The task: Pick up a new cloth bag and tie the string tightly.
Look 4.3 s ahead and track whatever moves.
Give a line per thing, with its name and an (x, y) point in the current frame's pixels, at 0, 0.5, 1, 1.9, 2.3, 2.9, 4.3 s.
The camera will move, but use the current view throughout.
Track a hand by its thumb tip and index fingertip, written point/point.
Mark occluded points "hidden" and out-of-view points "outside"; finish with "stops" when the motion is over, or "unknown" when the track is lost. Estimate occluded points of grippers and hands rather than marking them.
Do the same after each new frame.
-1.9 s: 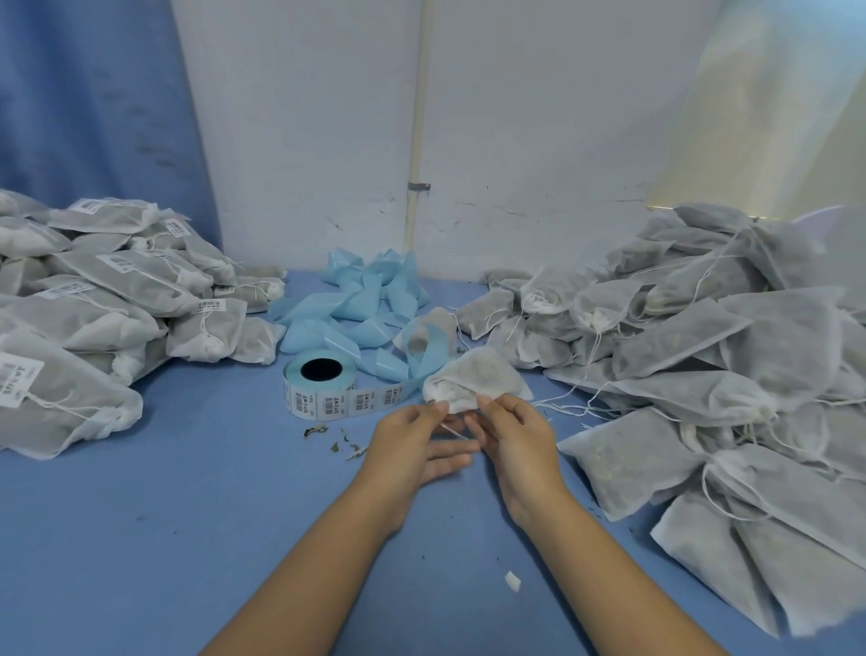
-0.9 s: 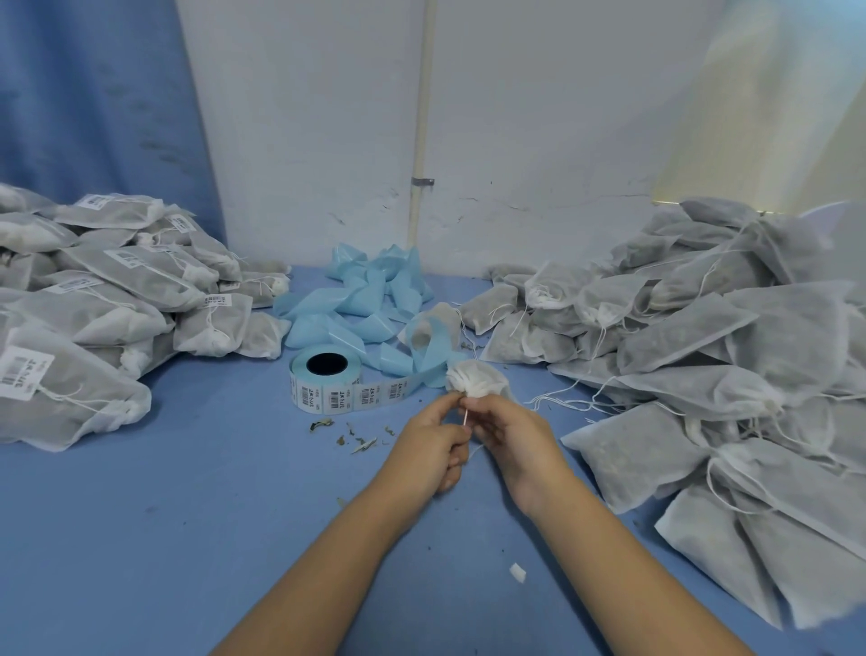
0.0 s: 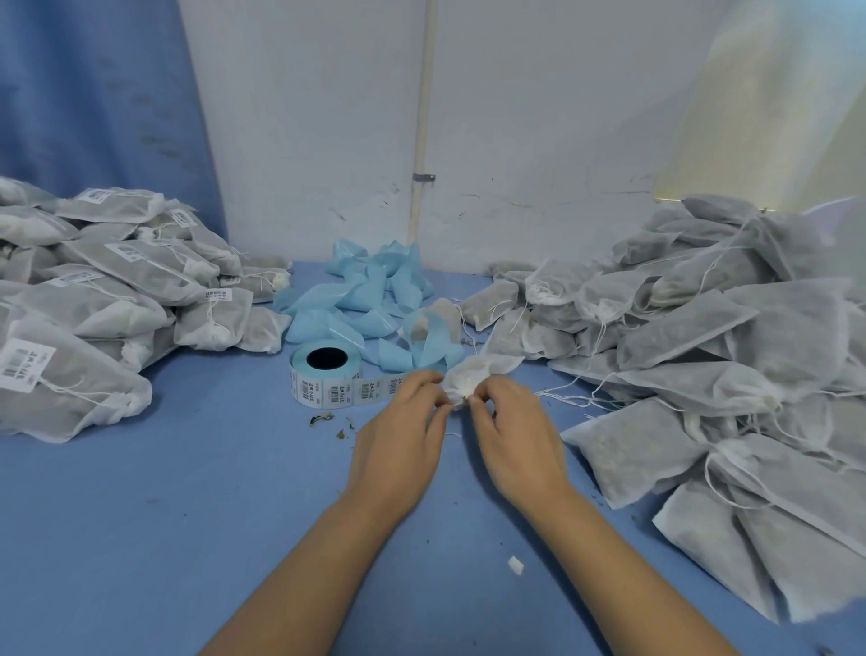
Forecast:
white drawstring cloth bag: (478, 375) (463, 355) (464, 366) (477, 383) (475, 375) (481, 381) (460, 390)
left hand: (445, 401)/(448, 405) (458, 406)/(461, 412) (462, 413)/(467, 418) (439, 391)/(445, 402) (442, 391)/(449, 400) (448, 394)/(458, 401) (438, 393)/(446, 397)
right hand: (478, 394)/(477, 409) (482, 422)/(467, 374) (479, 407)/(466, 382) (449, 407)/(442, 409) (445, 415)/(454, 417) (461, 401)/(456, 404) (474, 391)/(482, 394)

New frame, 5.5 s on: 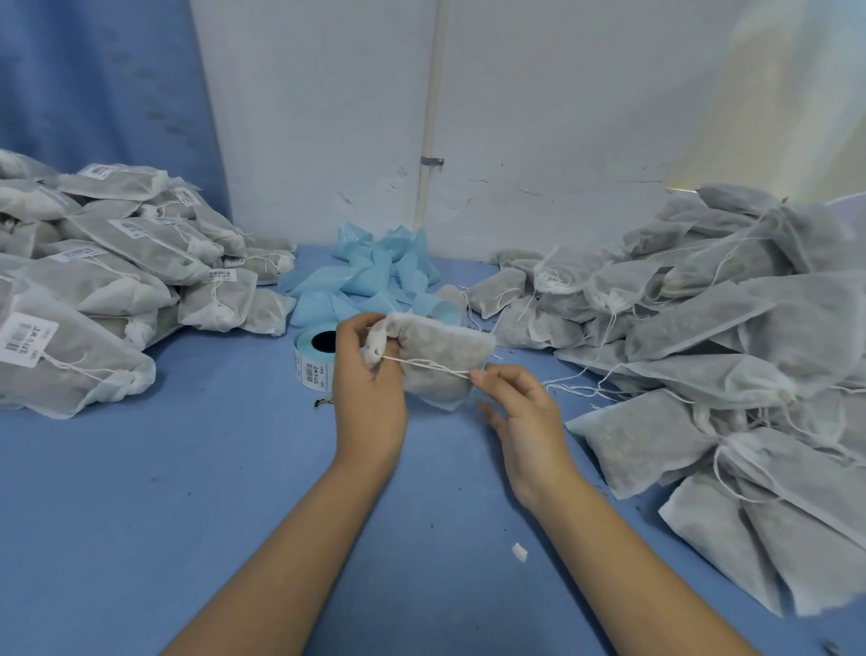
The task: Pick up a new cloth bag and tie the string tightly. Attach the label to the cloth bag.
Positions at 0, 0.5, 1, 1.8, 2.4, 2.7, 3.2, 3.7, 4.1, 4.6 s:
white drawstring cloth bag: (433, 357) (442, 360) (400, 360) (419, 407) (445, 423) (431, 410) (425, 405) (411, 384) (398, 363) (401, 354)
roll of barcode labels with blue backing: (318, 357) (318, 357) (318, 357) (338, 358) (346, 362) stops
white barcode label: hidden hidden hidden hidden hidden hidden hidden (497, 366) (450, 364) (429, 376)
left hand: (390, 337)/(388, 317) (428, 351)/(380, 323) (410, 355)/(408, 343) (403, 409)/(435, 383) (435, 423)/(465, 400) (420, 413)/(442, 408) (415, 411)/(423, 399) (402, 389)/(416, 356) (403, 365)/(399, 329) (409, 359)/(407, 330)
right hand: (468, 376)/(483, 380) (478, 367)/(488, 374) (443, 401)/(455, 388) (476, 385)/(468, 352) (471, 406)/(464, 385) (469, 395)/(460, 382) (470, 386)/(462, 378) (515, 372)/(514, 364) (466, 384)/(458, 368) (443, 395)/(435, 376)

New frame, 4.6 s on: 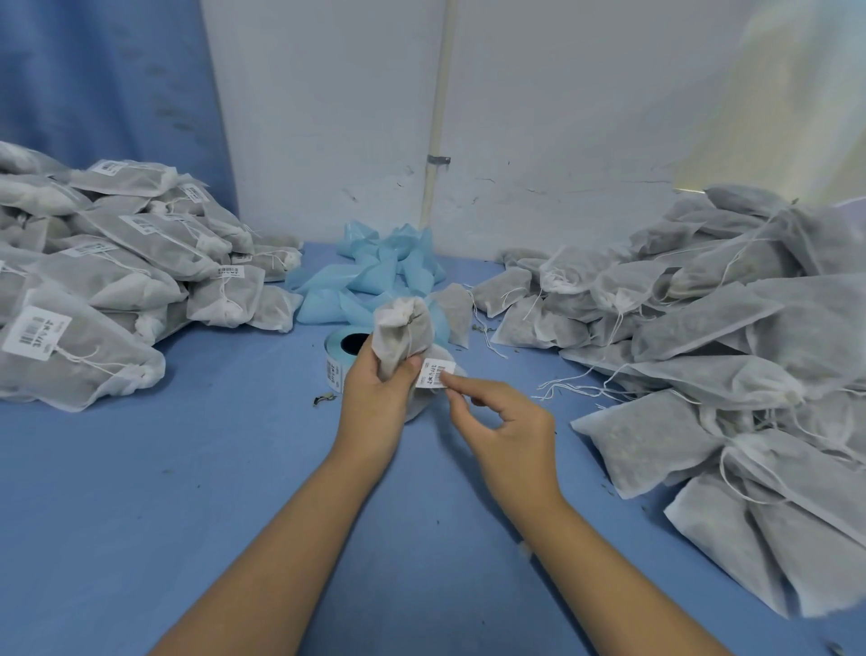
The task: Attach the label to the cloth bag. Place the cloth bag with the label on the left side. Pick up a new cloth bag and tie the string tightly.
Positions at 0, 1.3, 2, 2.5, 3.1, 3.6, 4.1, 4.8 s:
white drawstring cloth bag: (409, 352) (468, 346) (237, 217) (246, 262) stops
white drawstring cloth bag: (626, 285) (626, 285) (626, 285) (626, 285) (585, 275) (476, 343) (481, 352) (495, 352)
white barcode label: (436, 373) (467, 381) hidden hidden hidden hidden hidden hidden
left hand: (416, 357)/(415, 328) (469, 389)/(470, 374) (377, 300)/(372, 282) (456, 345)/(479, 336) (455, 353)/(476, 340) (467, 362)/(475, 371) (471, 378)/(482, 380) (476, 408)/(492, 368)
right hand: (449, 393)/(442, 374) (477, 364)/(480, 368) (479, 369)/(476, 371) (574, 335)/(615, 292) (582, 319)/(587, 285) (471, 369)/(461, 339) (474, 384)/(463, 398) (487, 378)/(482, 374)

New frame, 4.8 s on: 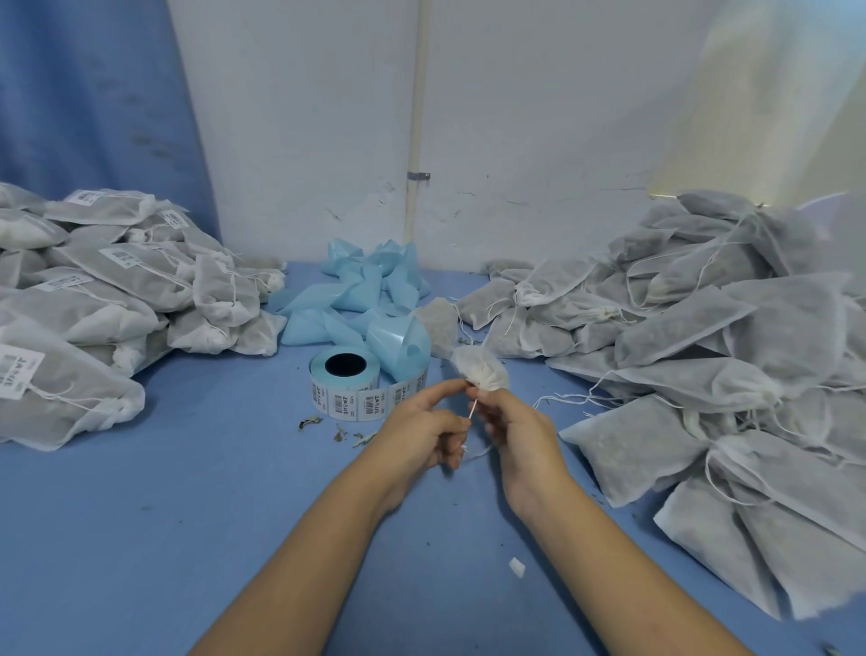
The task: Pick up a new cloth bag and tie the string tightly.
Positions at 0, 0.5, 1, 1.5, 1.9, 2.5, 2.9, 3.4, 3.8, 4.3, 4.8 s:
white drawstring cloth bag: (479, 367) (474, 363) (462, 363) (470, 370) (467, 383) (471, 380) (473, 378) (477, 379) (474, 384) (469, 390) (458, 382)
left hand: (464, 424)/(477, 383) (445, 402)/(441, 409) (468, 401)/(481, 363) (460, 404)/(470, 413) (467, 409)/(473, 426) (451, 387)/(454, 395) (451, 390)/(456, 397) (456, 394)/(466, 399) (451, 393)/(458, 397) (428, 414)/(448, 356) (446, 399)/(446, 389)
right hand: (473, 393)/(468, 389) (486, 389)/(481, 395) (487, 397)/(470, 386) (482, 396)/(467, 372) (487, 390)/(487, 379) (455, 411)/(449, 409) (461, 406)/(463, 408) (472, 395)/(465, 399) (479, 391)/(477, 394) (488, 386)/(489, 387) (489, 401)/(489, 402)

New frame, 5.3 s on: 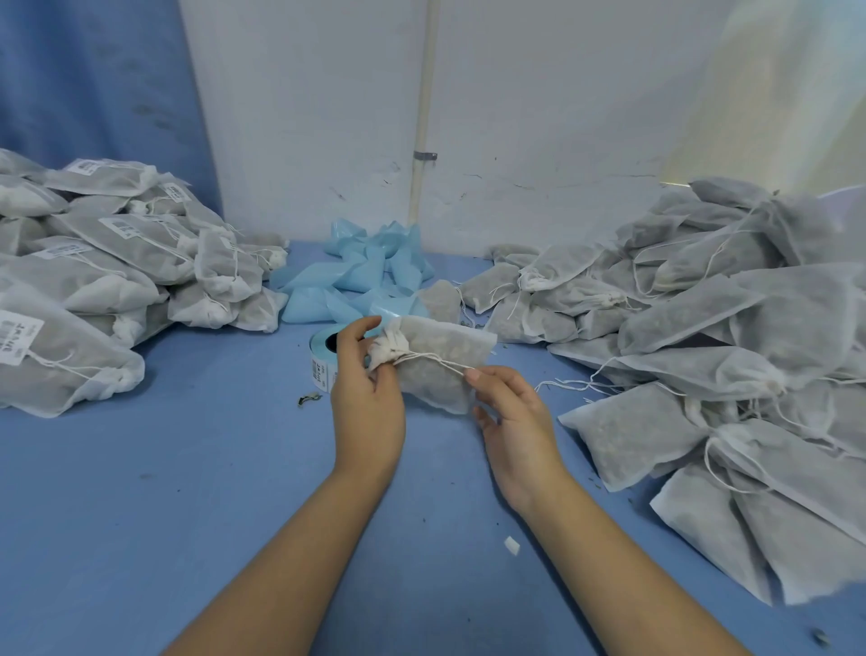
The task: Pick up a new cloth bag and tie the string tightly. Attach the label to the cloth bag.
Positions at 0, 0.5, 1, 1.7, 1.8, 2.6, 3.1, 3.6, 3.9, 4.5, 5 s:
white drawstring cloth bag: (436, 360) (439, 367) (433, 364) (433, 356) (432, 357) (366, 403) (374, 403) (372, 404) (371, 403) (379, 420) (381, 423)
roll of barcode labels with blue backing: (326, 358) (326, 358) (326, 358) (326, 358) (326, 358) (334, 346) (338, 345) (340, 345) (322, 344) stops
left hand: (379, 360)/(385, 320) (415, 355)/(403, 316) (425, 356)/(394, 314) (438, 350)/(416, 338) (432, 353)/(424, 344) (345, 374)/(364, 339) (346, 376)/(373, 364) (344, 376)/(373, 371) (345, 374)/(373, 371) (367, 404)/(402, 384) (369, 411)/(410, 383)
right hand: (462, 376)/(474, 374) (457, 381)/(459, 380) (447, 385)/(446, 385) (441, 387)/(453, 372) (440, 388)/(450, 372) (412, 374)/(406, 331) (428, 386)/(425, 334) (444, 386)/(446, 369) (456, 370)/(447, 367) (449, 364)/(463, 336) (418, 371)/(410, 365)

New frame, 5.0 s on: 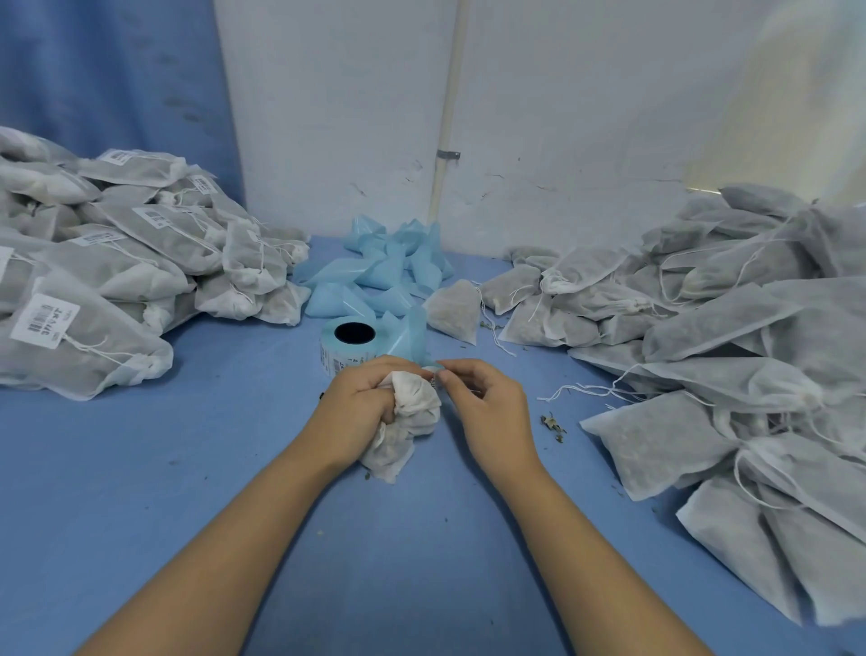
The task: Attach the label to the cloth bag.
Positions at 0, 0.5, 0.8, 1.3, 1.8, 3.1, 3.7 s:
white drawstring cloth bag: (403, 421) (408, 409) (415, 385) (395, 353) (383, 327) (447, 325) (429, 312)
white barcode label: hidden (479, 356) (469, 350) (445, 358) (418, 359) (443, 359) (430, 342)
left hand: (393, 408)/(433, 381) (392, 398)/(427, 367) (404, 380)/(411, 317) (392, 350)/(373, 299) (389, 328)/(366, 292) (432, 349)/(437, 347) (412, 327)/(419, 342)
right hand: (441, 370)/(434, 364) (499, 358)/(494, 354) (486, 359)/(478, 348) (449, 364)/(448, 352) (419, 363)/(417, 365) (452, 349)/(452, 348) (455, 346)/(449, 352)

